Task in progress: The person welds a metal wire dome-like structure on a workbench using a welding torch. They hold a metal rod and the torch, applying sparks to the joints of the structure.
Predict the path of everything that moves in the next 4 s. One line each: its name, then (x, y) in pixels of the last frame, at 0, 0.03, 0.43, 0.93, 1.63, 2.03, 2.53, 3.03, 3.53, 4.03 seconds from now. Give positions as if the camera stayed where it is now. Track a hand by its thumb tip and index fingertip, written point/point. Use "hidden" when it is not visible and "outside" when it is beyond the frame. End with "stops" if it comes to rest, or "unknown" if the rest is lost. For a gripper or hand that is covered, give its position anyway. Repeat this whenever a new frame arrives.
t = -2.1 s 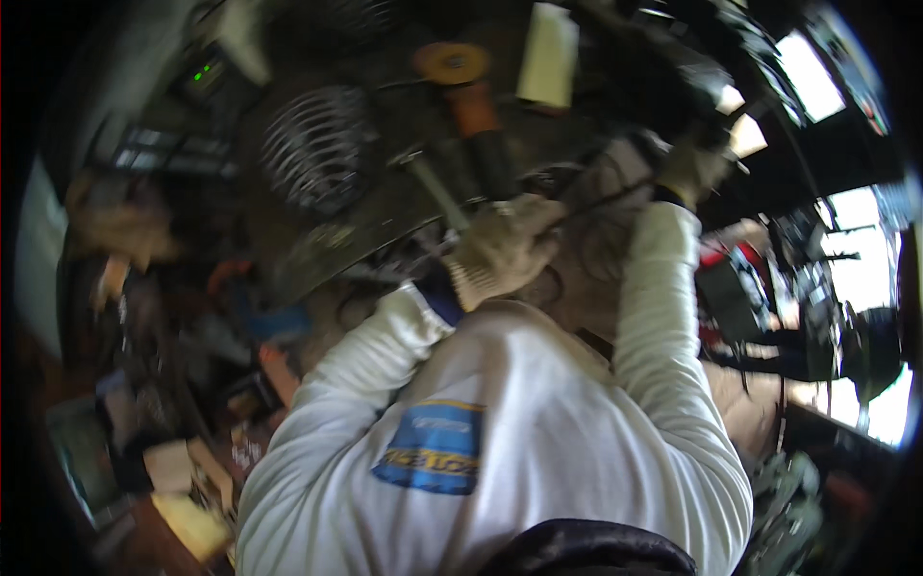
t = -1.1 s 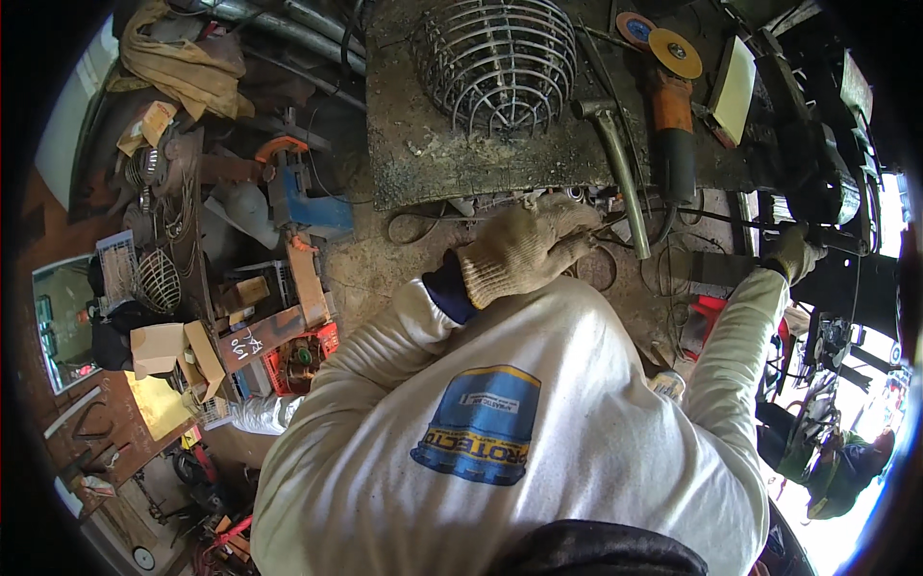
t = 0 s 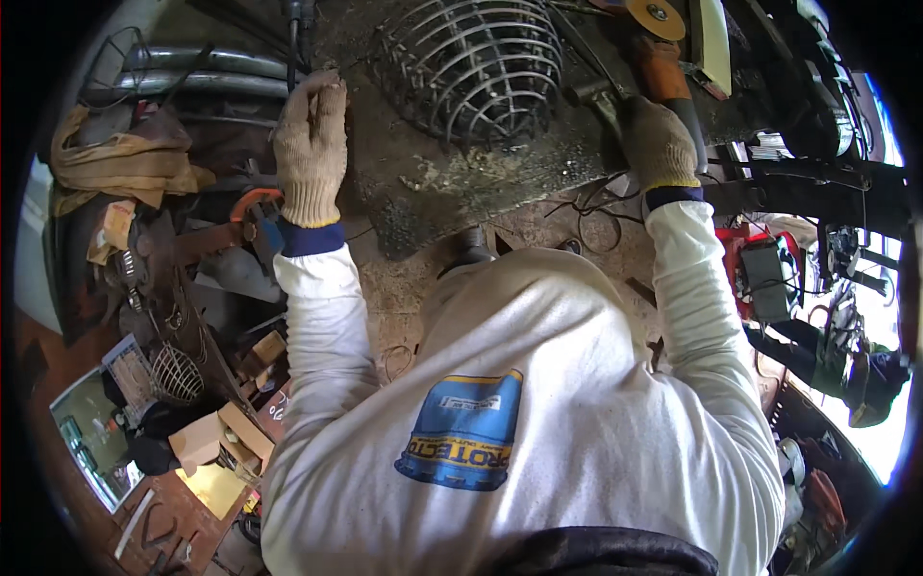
welding electrode holder with electrode: hidden hidden hidden hidden (793, 139) (821, 145) (872, 193) (332, 322) (275, 309) (291, 314)
short thin metal rod: (586, 52) (589, 53) (633, 93) (681, 164) (735, 328) (743, 313) (717, 272) (641, 179) (546, 150) (524, 144)
left hand: (340, 89)/(335, 82) (340, 85)/(336, 78) (342, 87)/(339, 79) (516, 196)/(520, 163) (778, 165)/(763, 132) (806, 180)/(796, 160) (848, 272)/(846, 243) (480, 337)/(441, 306) (371, 329)/(341, 304) (393, 327)/(363, 309)
right hand: (629, 112)/(633, 108) (632, 113)/(635, 114) (659, 192)/(662, 176) (650, 252)/(651, 236) (693, 365)/(690, 358) (708, 354)/(705, 346) (727, 339)/(733, 331) (691, 253)/(686, 224) (625, 227)/(618, 193) (609, 213)/(598, 178)

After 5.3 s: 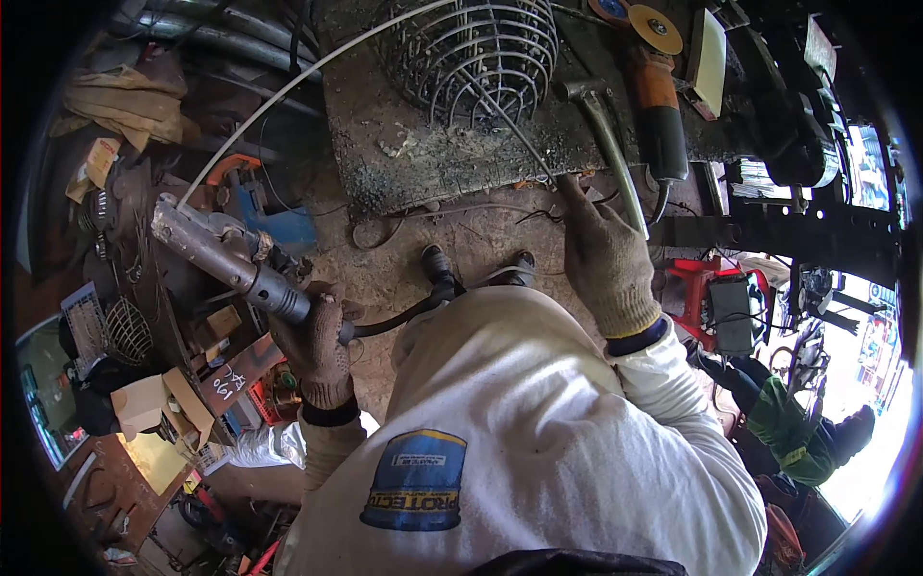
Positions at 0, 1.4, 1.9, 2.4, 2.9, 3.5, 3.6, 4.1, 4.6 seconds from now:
welding electrode holder with electrode: (238, 271) (228, 266) (237, 272) (240, 279) (220, 274) (211, 317) (208, 314) (199, 267) (201, 290)
short thin metal rod: (508, 122) (507, 135) (502, 126) (502, 123) (605, 83) hidden hidden hidden outside
metal wire dome: (480, 55) (480, 55) (480, 55) (480, 55) (480, 55) (451, 66) (452, 62) (441, 54) (470, 49)
left hand: (330, 295)/(296, 274) (311, 296)/(290, 275) (323, 309)/(298, 283) (325, 305)/(299, 286) (320, 291)/(305, 272) (281, 319)/(273, 296) (274, 311)/(266, 288) (269, 277)/(280, 264) (288, 298)/(274, 279)
right hand: (571, 224)/(568, 175) (558, 243)/(557, 193) (550, 228)/(546, 179) (557, 215)/(550, 174) (598, 187)/(599, 165) outside outside outside (517, 1)/outside

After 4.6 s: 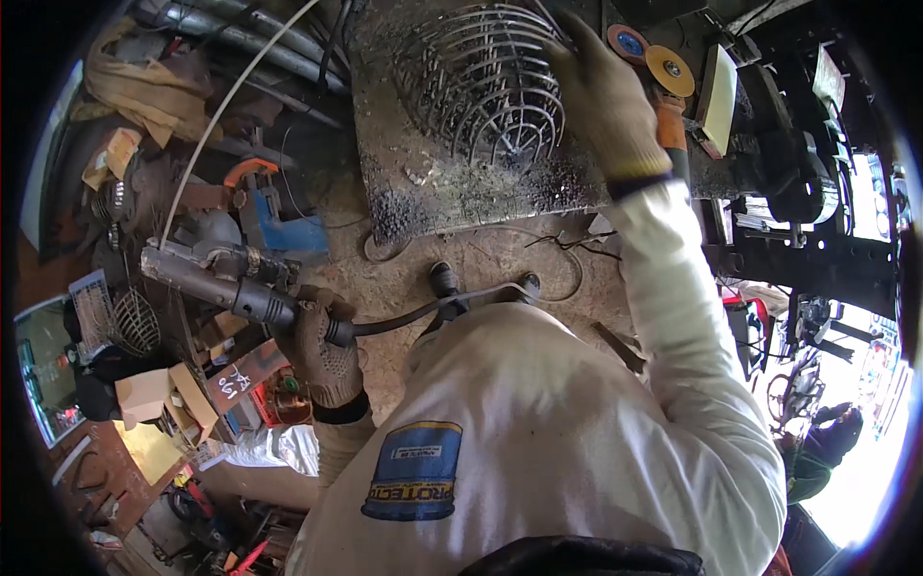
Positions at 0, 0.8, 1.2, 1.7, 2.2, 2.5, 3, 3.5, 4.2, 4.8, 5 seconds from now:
welding electrode holder with electrode: (228, 291) (238, 305) (245, 306) (247, 306) (250, 300) (252, 298) (248, 295) (251, 286) (244, 280) (245, 290) (247, 295)
short thin metal rod: (548, 17) (547, 151) (538, 139) (535, 132) (540, 133) (540, 135) (580, 149) (601, 95) (576, 47) (570, 19) (556, 18)
metal wire dome: (493, 86) (493, 86) (493, 86) (493, 86) (493, 86) (493, 86) (493, 86) (493, 86) (498, 72) stops
left hand: (314, 307)/(301, 287) (322, 325)/(307, 302) (328, 326)/(304, 302) (330, 327)/(308, 307) (342, 322)/(325, 305) (334, 325)/(310, 302) (334, 320)/(312, 295) (337, 315)/(319, 282) (319, 310)/(301, 277) (324, 316)/(311, 287) (326, 324)/(311, 292)
right hand: (553, 46)/(557, 26) (596, 231)/(592, 188) (598, 221)/(592, 180) (586, 205)/(580, 169) (591, 198)/(582, 166) (592, 198)/(583, 170) (636, 215)/(627, 192) (621, 162)/(625, 141) (557, 112)/(575, 75) (559, 94)/(576, 61) (558, 103)/(577, 65)

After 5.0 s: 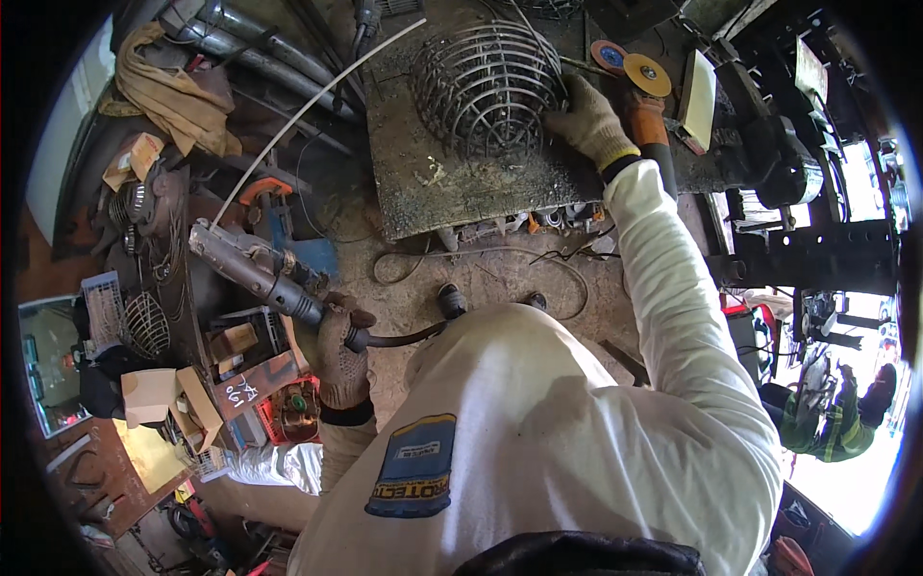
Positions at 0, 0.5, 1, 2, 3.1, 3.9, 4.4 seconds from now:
short thin metal rod: (537, 36) (572, 38) (559, 67) (527, 137) (522, 132) (538, 142) (525, 147)
left hand: (336, 311)/(323, 283) (340, 300)/(324, 276) (336, 302)/(329, 284) (345, 308)/(326, 282) stops
right hand: (544, 113)/(559, 78) (571, 72)/(573, 64) (511, 7)/(515, 7) (566, 205)/(564, 176) (563, 185)/(559, 159) (584, 186)/(575, 162) (566, 198)/(560, 170)

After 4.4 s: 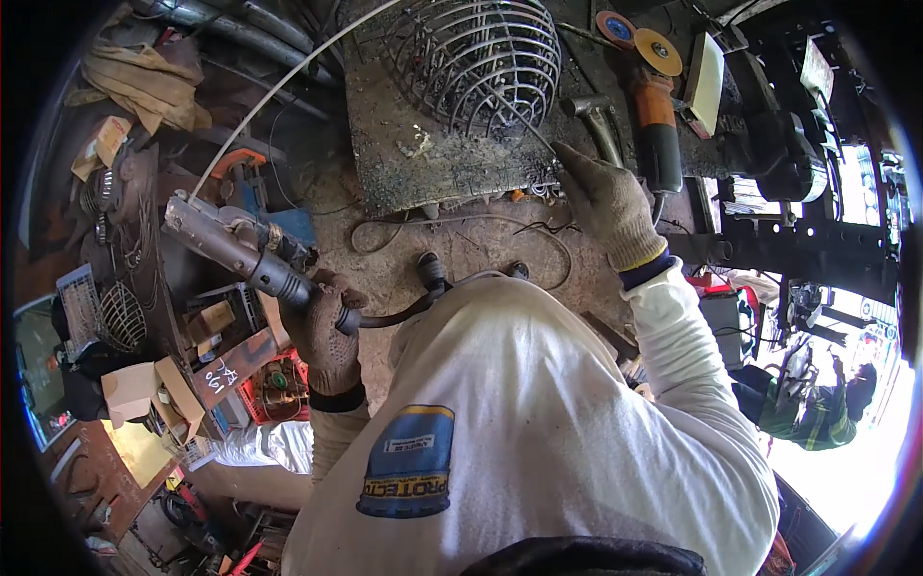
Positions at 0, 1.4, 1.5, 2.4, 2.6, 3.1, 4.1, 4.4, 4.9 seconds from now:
welding electrode holder with electrode: (248, 261) (248, 264) (248, 263) (251, 191) (256, 183) (267, 173) (265, 197) (267, 199) (263, 213)
short thin metal rod: (522, 118) (529, 121) (532, 123) (568, 127) (553, 144) (515, 150) (502, 142) (503, 132) (504, 130)
left hand: (329, 291)/(307, 264) (331, 291)/(310, 263) (330, 292)/(307, 261) (331, 233)/(322, 194) (329, 226)/(323, 187) (332, 224)/(330, 184) (350, 237)/(333, 201) (352, 238)/(336, 211) (351, 248)/(330, 218)
right hand: (565, 176)/(559, 146) (582, 184)/(575, 153) (587, 190)/(581, 157) (559, 200)/(558, 187) (550, 209)/(552, 192) (537, 224)/(542, 200) (543, 195)/(541, 167) (547, 185)/(543, 157) (550, 182)/(543, 152)

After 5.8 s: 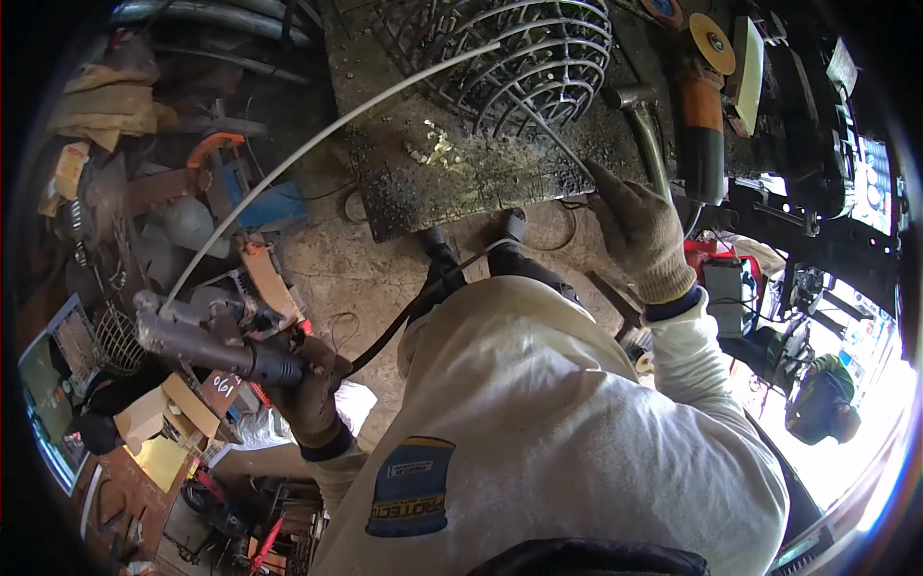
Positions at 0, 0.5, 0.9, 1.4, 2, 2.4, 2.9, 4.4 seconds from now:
welding electrode holder with electrode: (231, 354) (198, 334) (194, 329) (205, 309) (205, 314) (213, 323) (215, 321) (234, 318)
short thin metal rod: (548, 132) (565, 147) (567, 153) (556, 139) (559, 128) (551, 123) stops
left hand: (320, 364)/(285, 325) (249, 327)/(264, 320) (241, 315)/(258, 310) (243, 317)/(259, 291) (298, 331)/(264, 300) (314, 339)/(277, 310) (309, 344)/(280, 311) (317, 349)/(298, 335)
right hand: (595, 197)/(590, 163) (605, 209)/(599, 171) (594, 204)/(588, 166) (601, 199)/(593, 161) (613, 190)/(606, 153) (609, 187)/(604, 157) (601, 186)/(594, 146) (602, 181)/(596, 142)

